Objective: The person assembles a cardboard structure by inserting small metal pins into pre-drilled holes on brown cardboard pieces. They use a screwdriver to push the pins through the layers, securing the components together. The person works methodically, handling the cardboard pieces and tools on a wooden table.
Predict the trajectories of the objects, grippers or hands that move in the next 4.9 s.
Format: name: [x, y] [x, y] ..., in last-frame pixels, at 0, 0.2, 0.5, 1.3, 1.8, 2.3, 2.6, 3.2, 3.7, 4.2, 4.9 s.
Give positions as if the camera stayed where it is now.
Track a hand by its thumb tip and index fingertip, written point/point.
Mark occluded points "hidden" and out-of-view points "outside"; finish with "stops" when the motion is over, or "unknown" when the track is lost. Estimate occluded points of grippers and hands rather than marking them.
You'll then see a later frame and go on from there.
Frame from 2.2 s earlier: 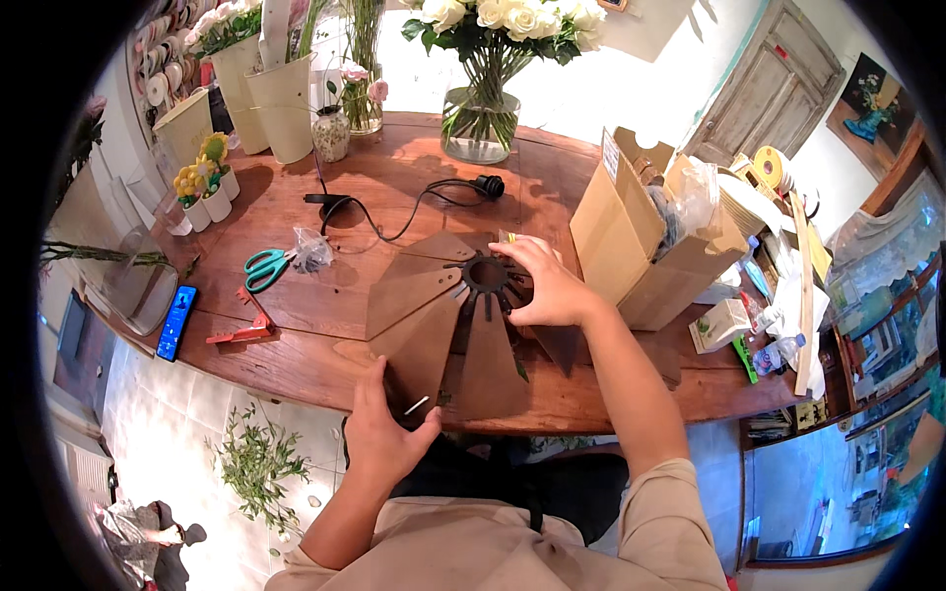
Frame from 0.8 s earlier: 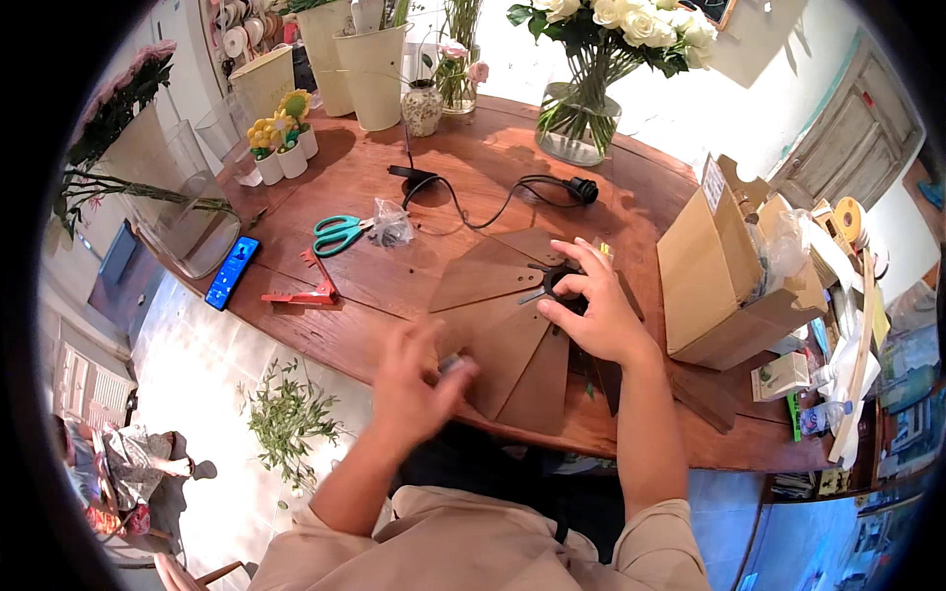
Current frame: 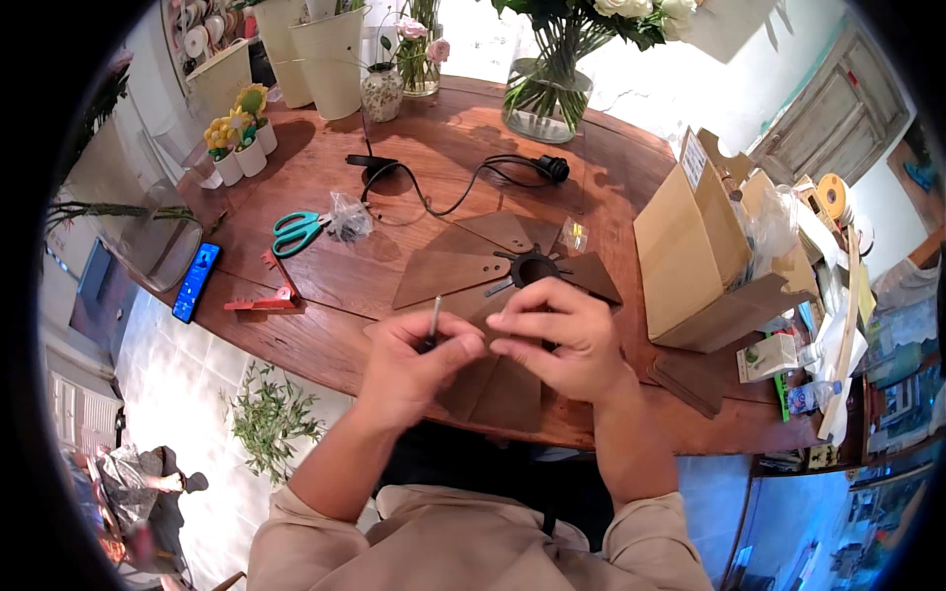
brown panelled lampshade: [495, 288] [495, 288] [495, 288] [495, 288] [495, 288] [486, 310] [480, 307] [482, 288] [476, 278] [474, 278] [494, 284]
black-handled screwdriver: [432, 331] [446, 329] [469, 326] [466, 350] [481, 345] [453, 344] [462, 339] [470, 335] [463, 331] [465, 329] [491, 317]
small black screw: hidden hidden hidden [513, 323] [510, 330] [490, 319] [493, 320] [497, 318] [489, 314] [493, 310] [502, 313]
left hand: [470, 333]/[473, 332] [476, 335]/[485, 343] [484, 337]/[504, 319] [467, 360]/[477, 345] [465, 361]/[483, 350] [454, 352]/[465, 338] [456, 351]/[467, 337] [461, 352]/[469, 337] [451, 346]/[460, 331] [456, 344]/[462, 327] [473, 344]/[484, 328]
right hand: [502, 342]/[498, 321] [496, 347]/[490, 329] [516, 315]/[514, 304] [513, 328]/[515, 319] [513, 339]/[512, 325] [526, 328]/[531, 270] [511, 342]/[500, 289] [510, 346]/[511, 288] stops

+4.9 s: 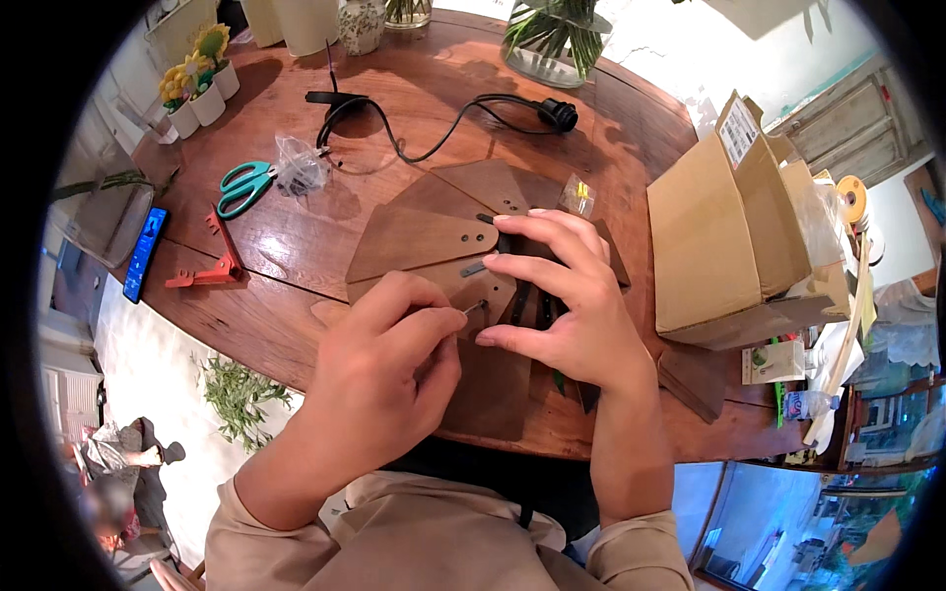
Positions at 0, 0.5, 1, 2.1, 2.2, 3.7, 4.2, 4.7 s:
brown panelled lampshade: [473, 284] [493, 293] [492, 299] [484, 293] [482, 293] [495, 304] [497, 303] [495, 232]
black-handled screwdriver: [469, 309] hidden hidden [478, 302] [476, 302] [302, 167] [241, 137] [435, 247]
left hand: [443, 343]/[458, 325] [463, 326]/[488, 299] [486, 324]/[468, 312] [442, 311]/[460, 299] [438, 312]/[460, 300] [294, 176]/[288, 166] [272, 156]/[264, 159] [495, 262]/[504, 270]
right hand: [494, 334]/[492, 266] [482, 327]/[486, 263] [472, 323]/[476, 262] [465, 321]/[471, 257] [466, 321]/[472, 257] [539, 248]/[560, 212] [533, 253]/[551, 223] [510, 282]/[518, 261]

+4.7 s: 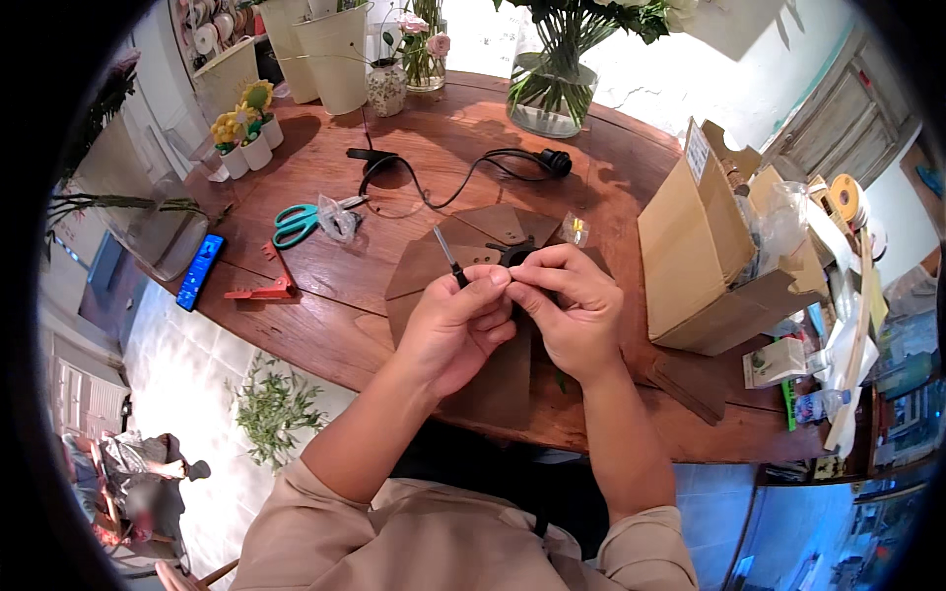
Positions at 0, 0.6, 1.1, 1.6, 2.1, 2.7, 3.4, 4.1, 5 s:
brown panelled lampshade: [495, 251] [487, 318] [494, 316] [498, 315] [492, 312] [490, 313] [498, 315] [500, 321] [494, 315]
black-handled screwdriver: [452, 263] [452, 312] [460, 302] [471, 298] [436, 295] [435, 296] [467, 295] [471, 289] [473, 277]
left hand: [496, 273]/[504, 280] [452, 322]/[450, 308] [471, 310]/[466, 296] [480, 307]/[480, 294] [455, 304]/[450, 291] [451, 299]/[446, 291] [475, 300]/[474, 286] [477, 295]/[472, 279] [464, 284]/[455, 273]
right hand: [509, 289]/[513, 272] [512, 301]/[511, 292] [510, 301]/[507, 293] [508, 299]/[507, 293] [515, 295]/[516, 289] [509, 299]/[506, 288] [513, 294]/[515, 281] [509, 295]/[525, 282] [503, 278]/[514, 277]

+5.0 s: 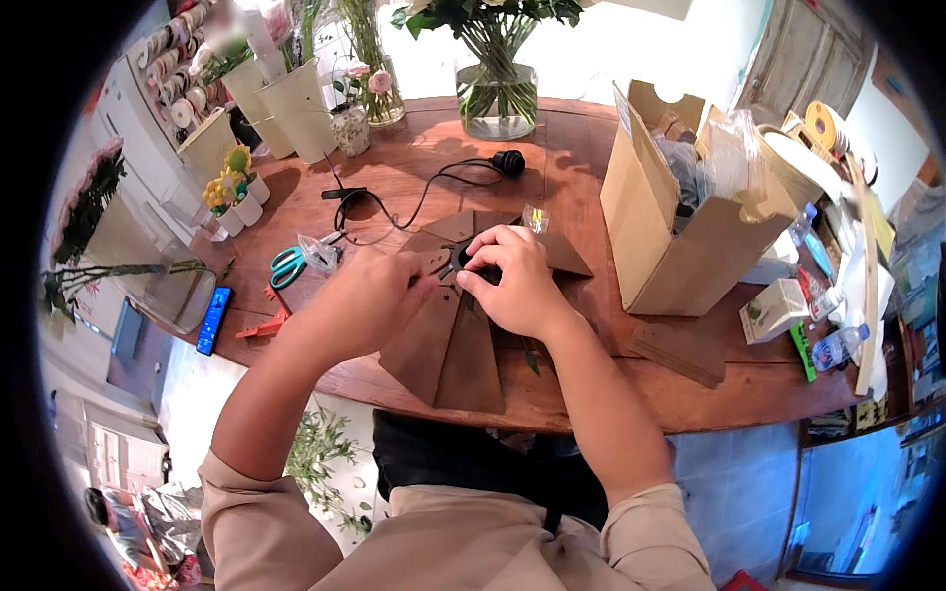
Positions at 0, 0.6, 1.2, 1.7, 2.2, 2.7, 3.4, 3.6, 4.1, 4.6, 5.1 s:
black-handled screwdriver: [426, 281] [432, 282] [421, 282] [423, 280] [418, 277] [404, 274] [421, 280] stops
left hand: [419, 288]/[409, 280] [416, 295]/[413, 285] [405, 292]/[396, 287] [414, 286]/[418, 279] [396, 283]/[400, 275] [394, 283]/[397, 277] [416, 290]/[422, 278] [409, 294]/[414, 284] [414, 295]/[398, 289] [412, 293]/[389, 298] [409, 299]/[398, 296]
right hand: [462, 278]/[473, 275] [447, 271]/[448, 252] [439, 271]/[435, 247] [440, 270]/[434, 259] [439, 271]/[432, 265] [440, 269]/[434, 266] [438, 272]/[432, 270] [438, 274]/[433, 271] [440, 275]/[435, 269] stops

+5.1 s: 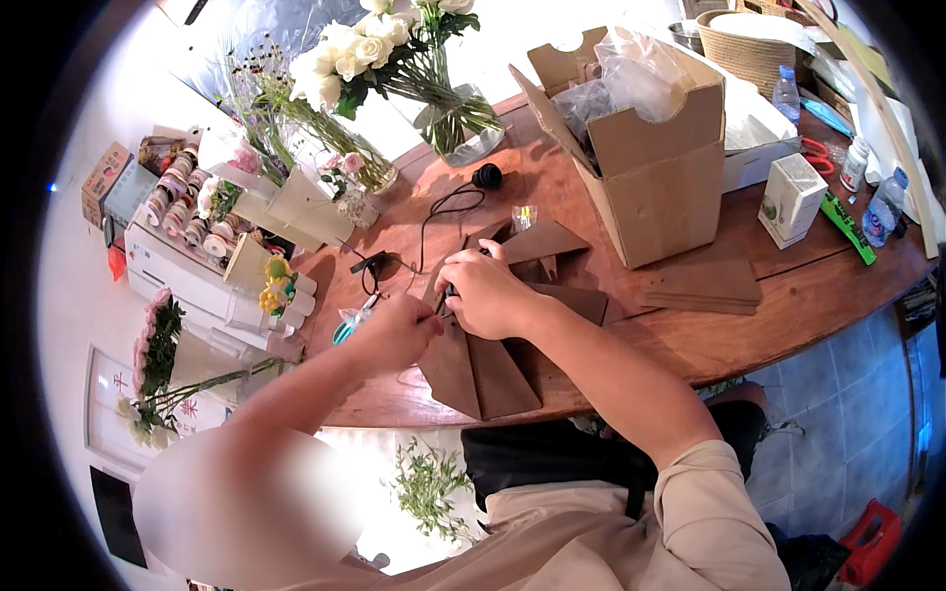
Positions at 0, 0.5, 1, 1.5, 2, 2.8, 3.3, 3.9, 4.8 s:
black-handled screwdriver: [440, 316] [444, 313] [445, 318] [445, 323] [445, 328] [427, 324] [427, 333] [430, 332] [448, 325]
right hand: [458, 302]/[447, 296] [458, 304]/[449, 295] [462, 297]/[452, 286] [461, 304]/[452, 291] [457, 305]/[451, 294] [471, 309]/[456, 303] [480, 331]/[463, 321] [479, 330]/[464, 323] [470, 332]/[465, 323]

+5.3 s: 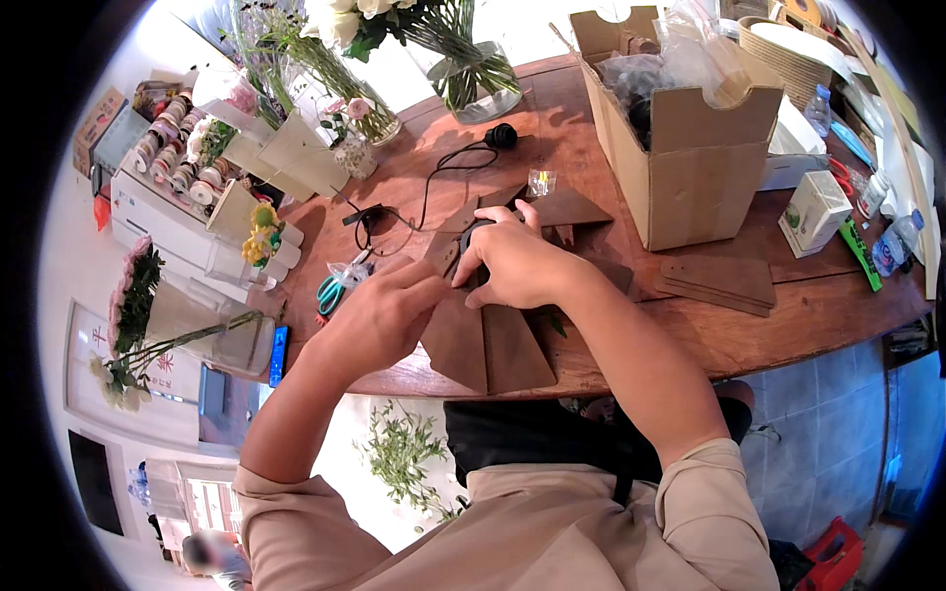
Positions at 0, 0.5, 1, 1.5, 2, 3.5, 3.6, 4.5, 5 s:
left hand: [438, 302]/[445, 293] [437, 295]/[436, 288] [432, 298]/[424, 308] [438, 301]/[428, 314] [428, 311]/[435, 291] [439, 305]/[439, 301] [439, 305]/[438, 301] [436, 295]/[431, 297] [450, 287]/[435, 297]
right hand: [475, 310]/[464, 290] [475, 311]/[464, 289] [476, 310]/[457, 274] [475, 308]/[452, 264] stops

